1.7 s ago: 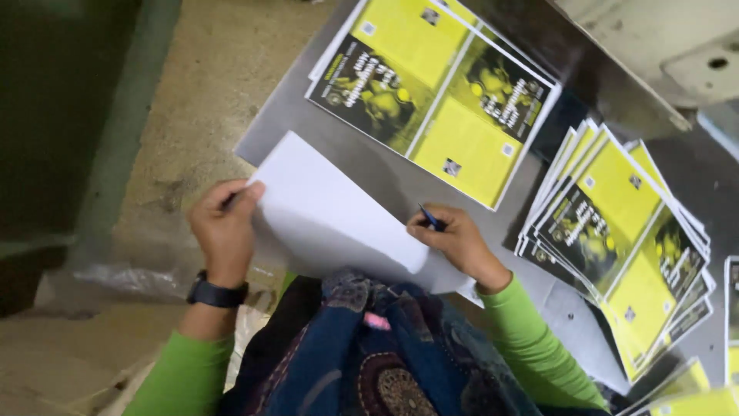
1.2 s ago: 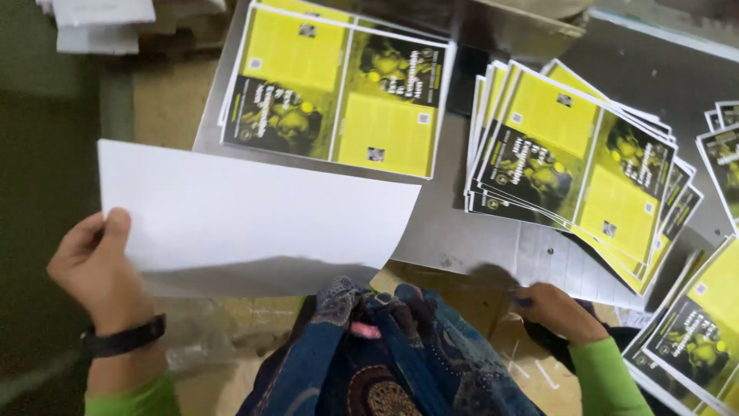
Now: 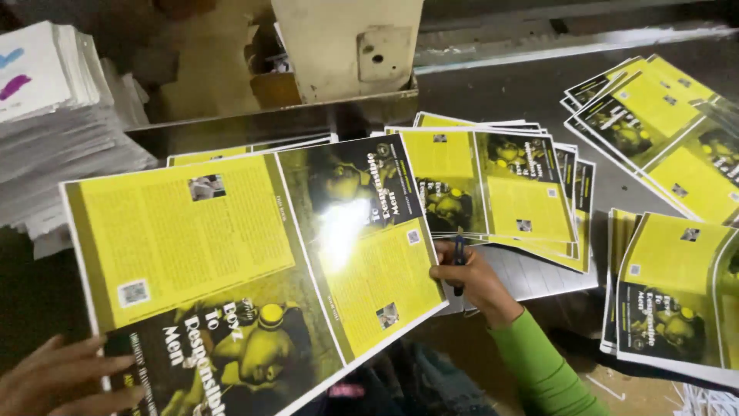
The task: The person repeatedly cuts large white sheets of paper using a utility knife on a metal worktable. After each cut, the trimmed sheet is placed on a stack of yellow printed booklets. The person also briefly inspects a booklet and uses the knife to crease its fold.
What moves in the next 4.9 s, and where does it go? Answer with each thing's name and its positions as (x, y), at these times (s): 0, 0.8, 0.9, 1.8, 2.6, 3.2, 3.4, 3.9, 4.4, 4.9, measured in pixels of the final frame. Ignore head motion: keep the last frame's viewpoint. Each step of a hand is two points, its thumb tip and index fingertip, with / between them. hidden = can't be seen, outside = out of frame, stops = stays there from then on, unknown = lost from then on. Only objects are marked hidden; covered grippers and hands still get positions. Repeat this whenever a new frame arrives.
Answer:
blue utility knife: (458, 261) (486, 233) (483, 229) (519, 235) (386, 255) (422, 258) (423, 257) (423, 240) (424, 254) (347, 263)
yellow printed sheet with white back: (277, 272) (315, 239) (333, 247) (494, 177) stops
yellow printed sheet with white back: (248, 151) (248, 151) (248, 151) (252, 206) (272, 272) (297, 255) (298, 252) (280, 243) (272, 256) (160, 379)
left hand: outside/(139, 386) (218, 347)/(244, 260) (215, 355)/(253, 275) (288, 261)/(273, 227) (295, 338)/(304, 322) (173, 364)/(173, 350) (172, 361)/(181, 344) (173, 361)/(165, 352) (175, 371)/(163, 364) (110, 371)/(8, 321)
right hand: (433, 269)/(431, 251) (443, 240)/(485, 189) (446, 234)/(485, 173) (498, 218)/(504, 227) (364, 266)/(379, 260) (397, 267)/(397, 262) (398, 263)/(400, 260) (393, 248)/(401, 241) (396, 261)/(404, 258) (314, 274)/(325, 281)

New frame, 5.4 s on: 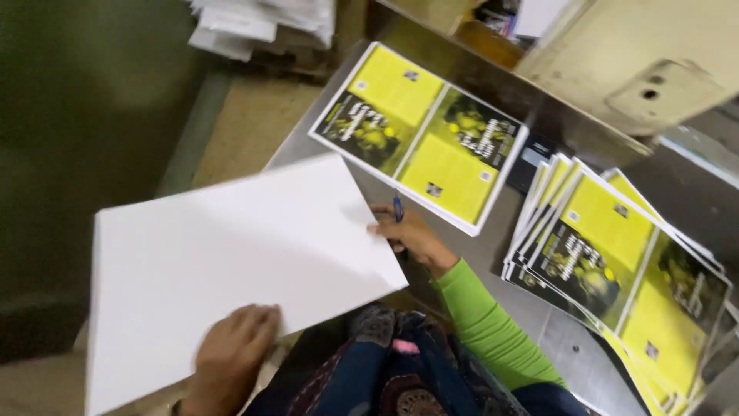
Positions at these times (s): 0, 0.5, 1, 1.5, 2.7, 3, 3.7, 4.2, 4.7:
blue utility knife: (398, 215) (379, 219) (341, 190) (322, 171) (353, 206) (372, 225) (412, 270) (369, 210) (321, 174)
yellow printed sheet with white back: (237, 272) (320, 235) (302, 235) (308, 225) (307, 224) (308, 220) (306, 227) stops
left hand: (264, 327)/(275, 308) (326, 217)/(328, 193) (326, 217)/(320, 183) (327, 218)/(317, 182) (346, 227)/(316, 178) (344, 225)/(314, 177) (342, 224)/(314, 180) (310, 211)/(280, 170) (290, 201)/(258, 177)
right hand: (368, 229)/(366, 211) (355, 232)/(362, 220) (340, 194)/(339, 181) (317, 174)/(313, 164) (352, 211)/(349, 203) (370, 228)/(367, 221) (409, 274)/(406, 266) (355, 217)/(359, 206) (306, 190)/(315, 167)

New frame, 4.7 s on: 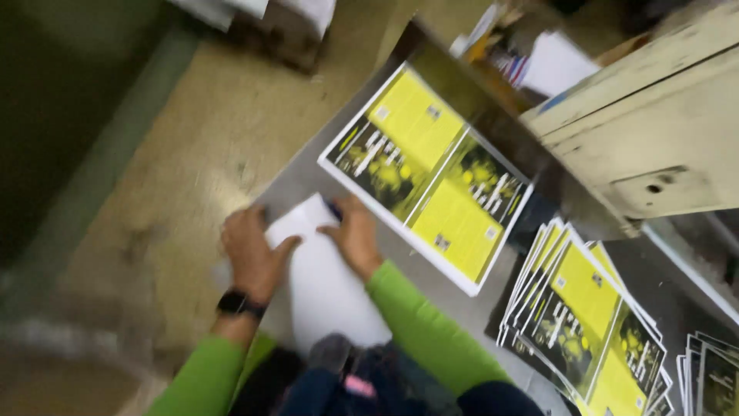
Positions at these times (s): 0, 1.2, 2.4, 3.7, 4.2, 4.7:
blue utility knife: (336, 211) (422, 349) (373, 244) (309, 180) (321, 200) (341, 230)
yellow printed sheet with white back: (318, 277) (251, 274) (274, 274) (269, 256) stops
left hand: (298, 241)/(263, 207) (243, 222)/(249, 232) (329, 264)/(306, 204) (324, 260)/(310, 210) (326, 260)/(310, 210) (331, 263)/(308, 208)
right hand: (317, 228)/(330, 202) (406, 353)/(404, 348) (370, 252)/(368, 231) (307, 188)/(304, 173) (317, 205)/(316, 192) (337, 238)/(336, 224)

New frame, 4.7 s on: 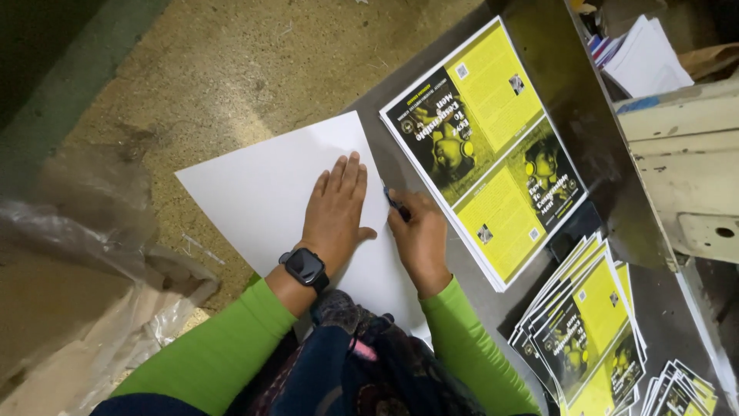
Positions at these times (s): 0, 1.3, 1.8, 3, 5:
blue utility knife: (397, 205) (437, 315) (451, 349) (445, 242) (464, 378)
yellow printed sheet with white back: (306, 214) (312, 216) (315, 217) (333, 241) hidden
left hand: (374, 236)/(362, 169) (390, 249)/(363, 163) (392, 248)/(367, 163) (332, 151)/(318, 140) unknown
right hand: (391, 212)/(391, 195) (431, 318)/(432, 303) (443, 349)/(446, 331) (421, 239)/(430, 223) (468, 384)/(471, 357)

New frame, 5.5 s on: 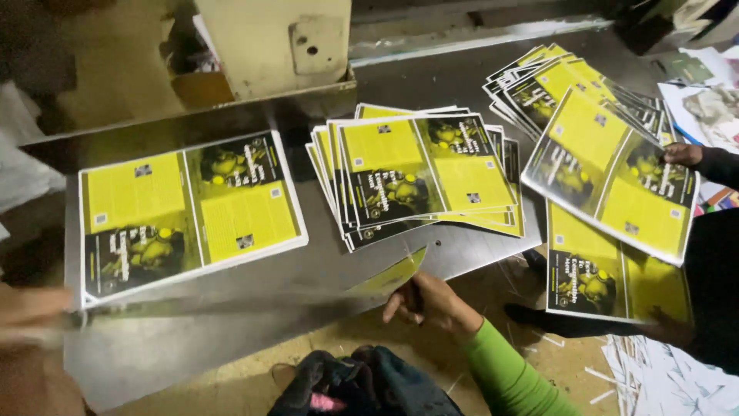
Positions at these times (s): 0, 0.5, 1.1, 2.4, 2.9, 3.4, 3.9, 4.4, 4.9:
blue utility knife: (417, 296) (453, 231) (527, 190) (337, 243) (354, 230) (370, 239) (387, 238) (387, 219) (395, 208)
yellow printed sheet with white back: (242, 303) (285, 256) (418, 162) (403, 177) stops
yellow printed sheet with white back: (192, 210) (192, 210) (197, 208) (187, 219) (232, 264) (248, 280) (256, 283) (245, 254) (250, 235)
right hand: (401, 266)/(387, 288) (422, 233)/(428, 223) (501, 190)/(514, 190) (321, 209)/(312, 230) (330, 249)/(336, 243) (342, 257)/(347, 249) (360, 253)/(357, 248) (359, 231)/(377, 232) (363, 220)/(369, 209)

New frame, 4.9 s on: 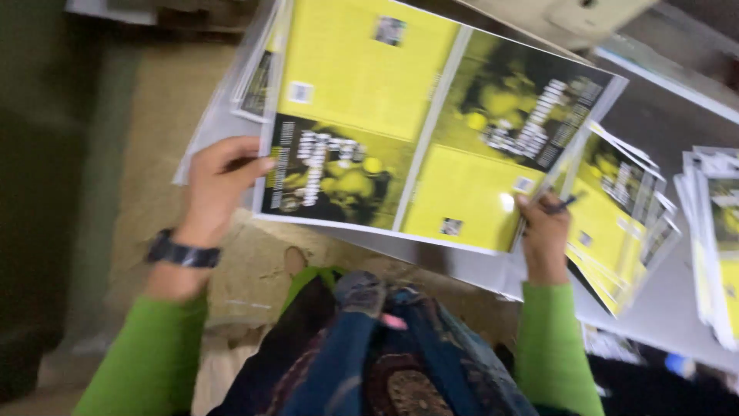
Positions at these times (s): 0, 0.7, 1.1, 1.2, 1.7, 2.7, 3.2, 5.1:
blue utility knife: (557, 207) (525, 205) (526, 191) (541, 177) (449, 123) (397, 151) (431, 165) (608, 100)
yellow printed sheet with white back: (427, 129) (392, 157) (397, 153) (398, 139) (426, 120) (429, 113) (421, 126) hidden
left hand: (276, 159)/(265, 141) (250, 146)/(247, 121) (278, 122)/(270, 102) (286, 130)/(273, 144) (318, 171)/(319, 139) (311, 175)/(320, 147) (278, 195)/(293, 170) unknown
right hand: (515, 195)/(528, 190) (489, 199)/(490, 192) (504, 191)/(509, 184) (529, 180)/(526, 172) (451, 141)/(457, 109) (400, 195)/(395, 152) (430, 177)/(420, 140) (603, 120)/(616, 100)

